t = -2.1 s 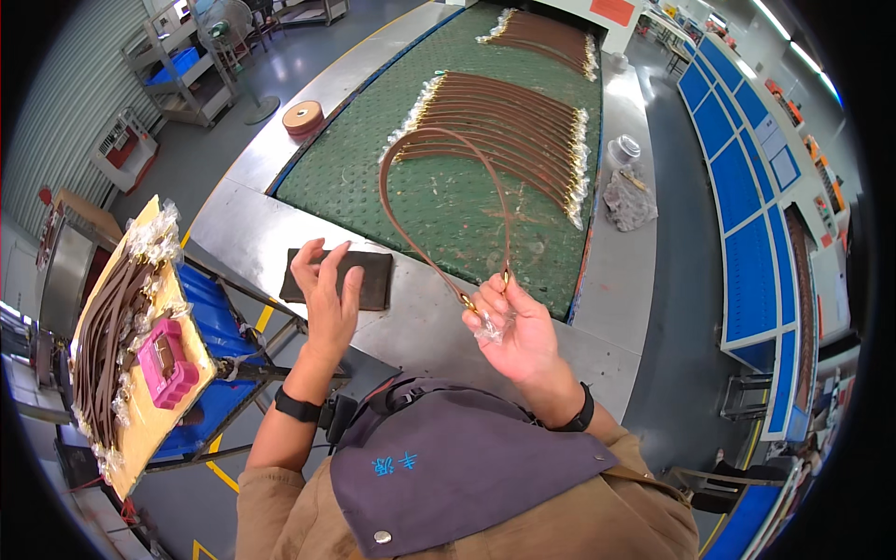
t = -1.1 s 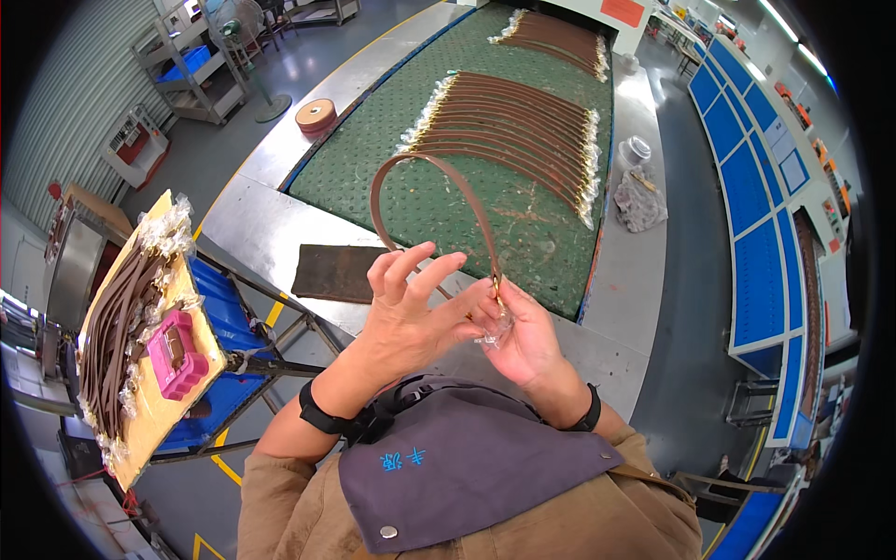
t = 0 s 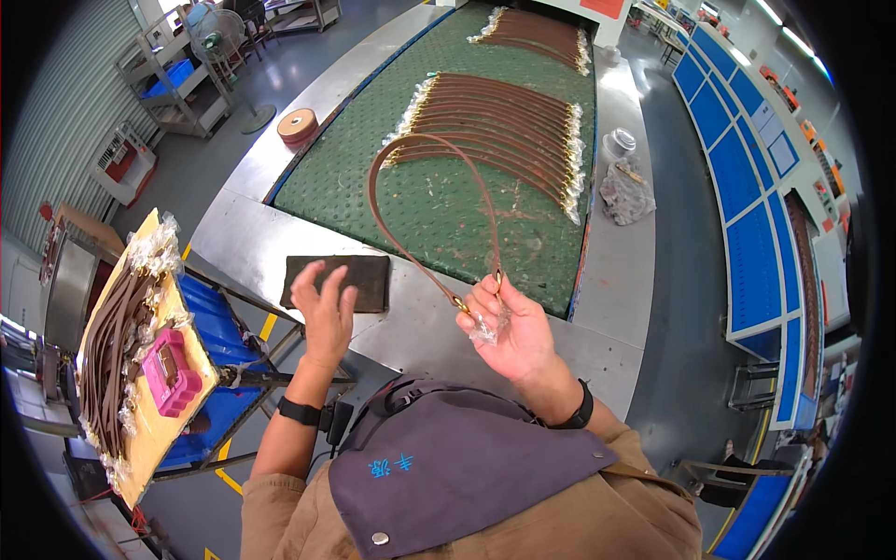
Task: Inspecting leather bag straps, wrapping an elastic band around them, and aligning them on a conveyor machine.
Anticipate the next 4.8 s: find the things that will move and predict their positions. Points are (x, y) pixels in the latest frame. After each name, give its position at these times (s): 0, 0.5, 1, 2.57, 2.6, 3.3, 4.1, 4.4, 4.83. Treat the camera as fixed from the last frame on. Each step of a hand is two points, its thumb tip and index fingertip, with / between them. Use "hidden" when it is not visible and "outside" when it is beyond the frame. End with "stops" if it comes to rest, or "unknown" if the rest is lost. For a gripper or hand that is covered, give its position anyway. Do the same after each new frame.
brown leather strap with gold clasps: (424, 136) (419, 133) (404, 140) (434, 89) (435, 90) (503, 160) (476, 164) stops
left hand: (356, 297)/(346, 276) (372, 312)/(368, 287) (477, 356)/(471, 290) (463, 264)/(428, 233) (466, 264)/(429, 234) (347, 230)/(340, 189) (373, 175)/(377, 153) stops
right hand: (504, 272)/(496, 292) (502, 272)/(494, 292) (495, 277)/(485, 298) (512, 246)/(499, 264) (516, 244)/(503, 262) (603, 246)/(598, 251) (563, 223)/(564, 220) (554, 225)/(556, 224) (553, 226)/(560, 223)

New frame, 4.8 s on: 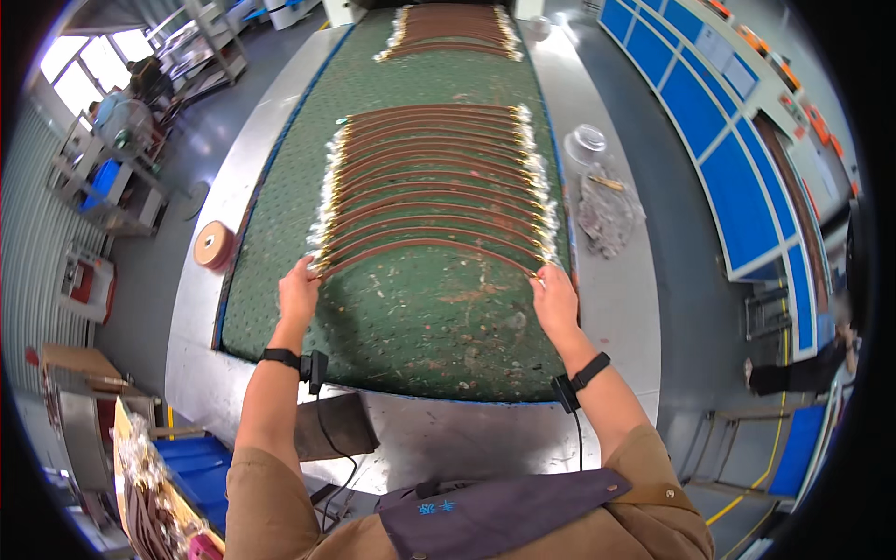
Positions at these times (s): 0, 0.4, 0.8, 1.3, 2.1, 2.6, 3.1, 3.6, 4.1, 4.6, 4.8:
left hand: (316, 281)/(311, 259) (321, 286)/(316, 262) (314, 284)/(312, 259) (345, 412)/(292, 392) (173, 535)/(156, 519) (159, 541)/(153, 532) unknown
right hand: (534, 281)/(541, 276) (539, 281)/(545, 274) (545, 284)/(555, 262) (518, 336)/(522, 306) outside (149, 510)/(121, 502) (180, 538)/(194, 534) (185, 540)/(200, 551) (196, 538)/(212, 546) (201, 545)/(215, 548) (212, 548)/(221, 545)

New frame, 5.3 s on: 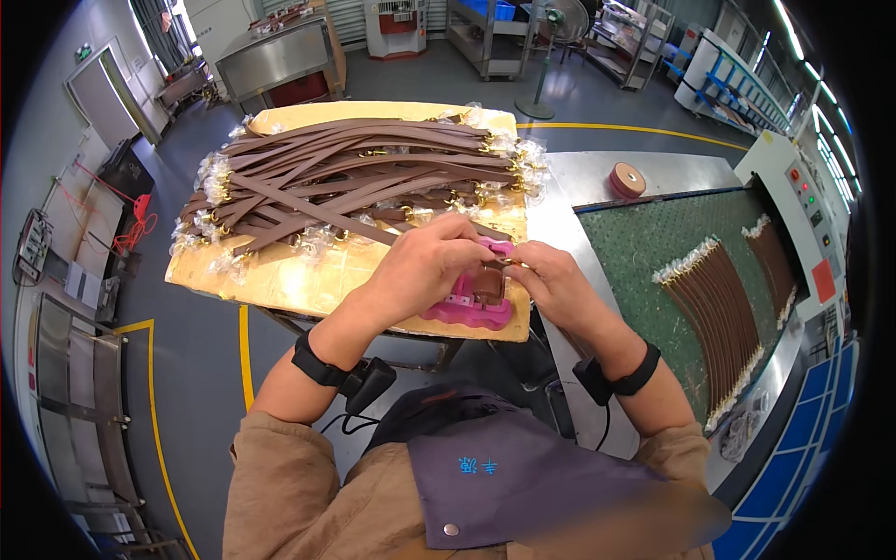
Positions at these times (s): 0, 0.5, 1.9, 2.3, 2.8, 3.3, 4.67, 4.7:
brown leather strap with gold clasps: (357, 228) (357, 228) (378, 230) (415, 251) (478, 272) (536, 282) (608, 294) (608, 295)
left hand: (464, 261)/(488, 254) (458, 260)/(484, 254) (468, 270)/(490, 261) (470, 277)/(490, 265) (472, 276)/(492, 267) (473, 279)/(490, 268) (454, 273)/(480, 264) (453, 273)/(480, 264)
right hand: (509, 271)/(510, 261) (505, 270)/(512, 263) (535, 278)/(537, 274) (570, 290)/(572, 290) (619, 303)/(619, 299) (649, 315)/(650, 314) (686, 328)/(684, 330) (686, 328)/(684, 330)

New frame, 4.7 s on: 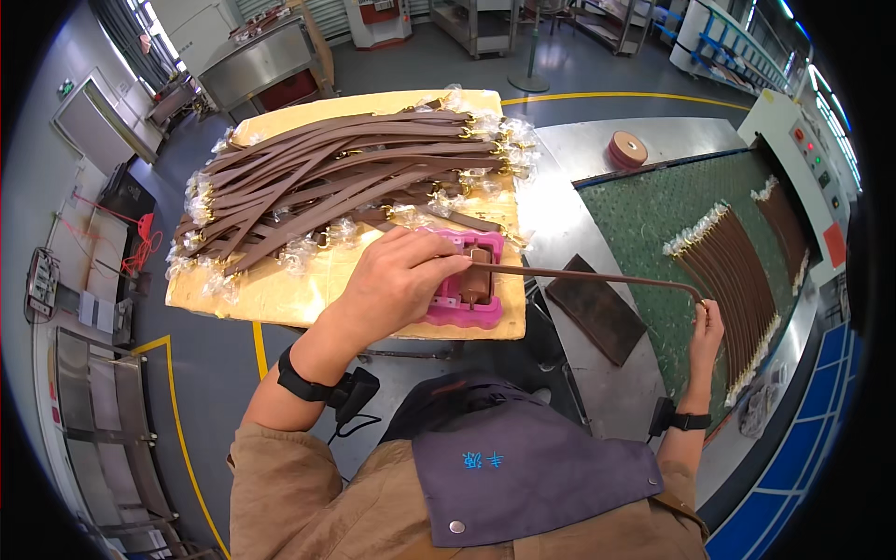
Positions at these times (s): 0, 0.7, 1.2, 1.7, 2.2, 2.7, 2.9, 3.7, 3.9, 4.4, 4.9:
brown leather strap with gold clasps: (613, 277) (615, 280) (617, 285) (619, 287) (642, 313) (624, 459) (777, 295) (762, 314) (759, 320) (787, 339) (792, 329)
left hand: (440, 271)/(466, 260) (437, 270)/(470, 260) (442, 270)/(478, 262) (453, 284)/(480, 261) (456, 302)/(503, 292) (524, 418)/(549, 396) (620, 385)/(623, 370) (669, 430)/(679, 426) (672, 433)/(682, 431) (577, 345)/(592, 330) (666, 440)/(698, 452)
right hand: (700, 304)/(698, 307) (700, 308)/(698, 310) (701, 313)/(699, 315) (700, 316)/(698, 317) (720, 336)/(718, 339) (714, 424)/(708, 429) (721, 450)/(707, 456) (708, 446)/(696, 448) (709, 446)/(699, 449) (726, 457)/(717, 462) (731, 458)/(720, 465)

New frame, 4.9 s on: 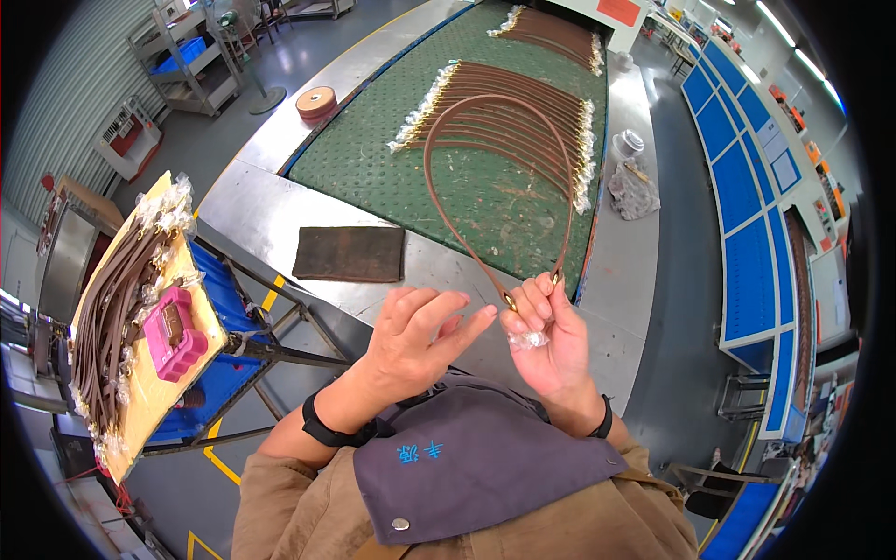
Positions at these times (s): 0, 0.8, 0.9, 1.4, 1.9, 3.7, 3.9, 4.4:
brown leather strap with gold clasps: (498, 97) (488, 94) (487, 93) (461, 109) (450, 112) (462, 123) (455, 122) (481, 106)
left hand: (444, 323)/(486, 309) (430, 317)/(493, 310) (431, 321)/(493, 315) (428, 314)/(480, 305) (437, 311)/(488, 302) (427, 298)/(474, 288) (436, 298)/(481, 294) (365, 285)/(373, 264)
right hand: (566, 277)/(552, 296) (561, 280)/(548, 298) (560, 280)/(546, 298) (549, 287)/(532, 302) (542, 284)/(527, 300) (535, 266)/(525, 285) (531, 267)/(521, 284) (548, 268)/(537, 288)

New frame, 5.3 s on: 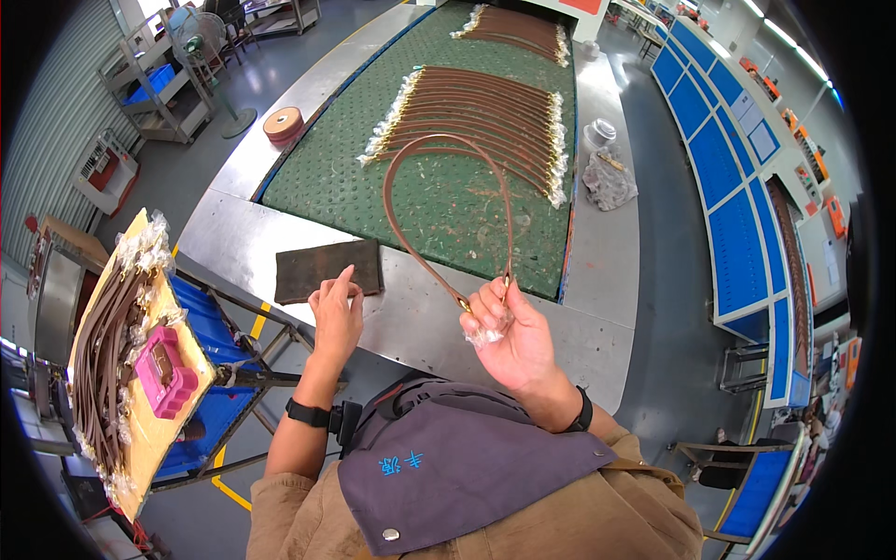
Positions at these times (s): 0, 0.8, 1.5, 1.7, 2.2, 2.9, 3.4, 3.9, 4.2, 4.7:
brown leather strap with gold clasps: (445, 136) (428, 135) (348, 172) (348, 177) (346, 184) (388, 154) (393, 133) (370, 131) (371, 117) (482, 116)
left hand: (358, 301)/(352, 269) (365, 301)/(352, 264) (429, 350)/(426, 319) (443, 351)/(438, 313) (445, 352)/(441, 313) (342, 305)/(331, 288) (355, 319)/(346, 298) (398, 310)/(374, 263) (398, 274)/(369, 244) (358, 187)/(346, 151)
right hand: (516, 279)/(505, 294) (501, 276)/(491, 295) (461, 286)/(450, 310) (463, 290)/(447, 311) (460, 297)/(444, 313) (484, 290)/(477, 313) (491, 285)/(483, 311) (471, 275)/(457, 297) (445, 254)/(431, 271) (575, 213)/(567, 224)

